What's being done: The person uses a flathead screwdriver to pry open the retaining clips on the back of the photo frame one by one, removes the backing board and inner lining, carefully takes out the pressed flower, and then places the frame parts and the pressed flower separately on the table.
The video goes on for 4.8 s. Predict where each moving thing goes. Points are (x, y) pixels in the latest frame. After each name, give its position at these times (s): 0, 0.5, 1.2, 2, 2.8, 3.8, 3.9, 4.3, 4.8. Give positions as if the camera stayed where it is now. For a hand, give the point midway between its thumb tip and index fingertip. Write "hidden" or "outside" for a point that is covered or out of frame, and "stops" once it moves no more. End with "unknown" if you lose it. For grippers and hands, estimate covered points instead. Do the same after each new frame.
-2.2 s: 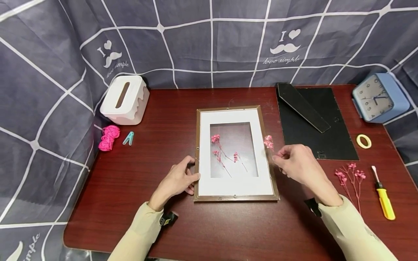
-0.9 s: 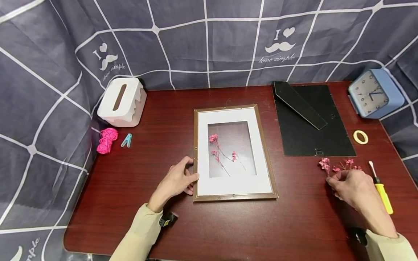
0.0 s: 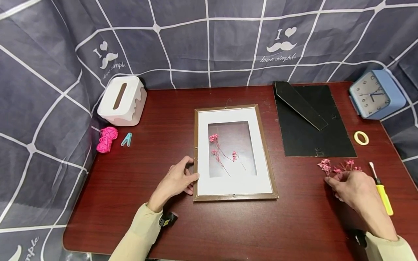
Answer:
pink dried flower sprig: (216, 141) (216, 141) (216, 141) (216, 141) (214, 139) (217, 133) (219, 133) (233, 136) (261, 146)
right hand: (333, 181) (318, 175) (263, 156) (225, 150) (223, 150) (229, 144) (231, 144) (242, 148) (268, 160)

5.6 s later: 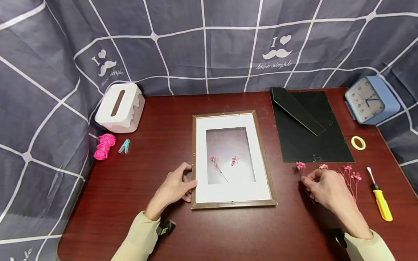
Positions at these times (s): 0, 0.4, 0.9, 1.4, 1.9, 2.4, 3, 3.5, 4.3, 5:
pink dried flower sprig: (301, 168) (308, 171) stops
right hand: (306, 183) (313, 185) (315, 185) (313, 185) (306, 182) (278, 174) (237, 174) (225, 174) stops

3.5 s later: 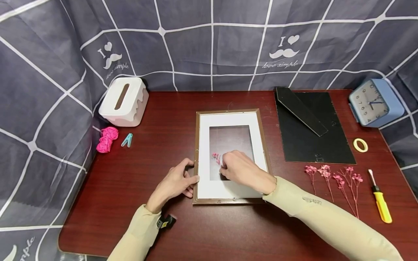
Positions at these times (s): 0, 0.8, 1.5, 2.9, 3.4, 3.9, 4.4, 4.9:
thin pink dried flower sprig: (217, 159) (216, 158) (216, 157) (254, 154) (280, 157) (296, 163) (299, 166) (300, 168)
right hand: (228, 171) (227, 169) (228, 170) (259, 169) (283, 176) (299, 180) (303, 183) (304, 185)

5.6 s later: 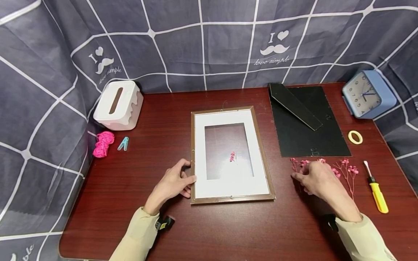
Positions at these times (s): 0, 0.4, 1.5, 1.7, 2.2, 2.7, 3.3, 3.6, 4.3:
right hand: (298, 179) (287, 175) (243, 167) (240, 169) (238, 169) (243, 168) (240, 165) stops

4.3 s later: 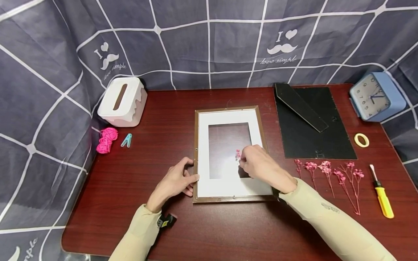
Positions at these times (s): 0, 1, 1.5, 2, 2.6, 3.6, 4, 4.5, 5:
small pink dried flower sprig: (238, 155) (279, 157) (289, 164) stops
right hand: (247, 165) (280, 169) (291, 175) (293, 177) (291, 177) (274, 188) (274, 184) (274, 181) (274, 181)

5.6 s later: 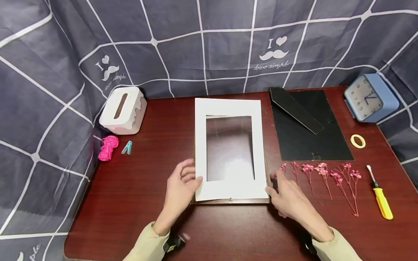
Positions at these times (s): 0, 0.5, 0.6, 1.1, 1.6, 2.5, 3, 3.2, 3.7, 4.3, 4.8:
white photo frame mat: (229, 147) (222, 136) (214, 132) (169, 126) (161, 129) (164, 132) stops
left hand: (202, 171) (194, 175) (186, 171) (141, 156) (135, 154) (140, 158) (141, 160) (140, 161) (138, 162) stops

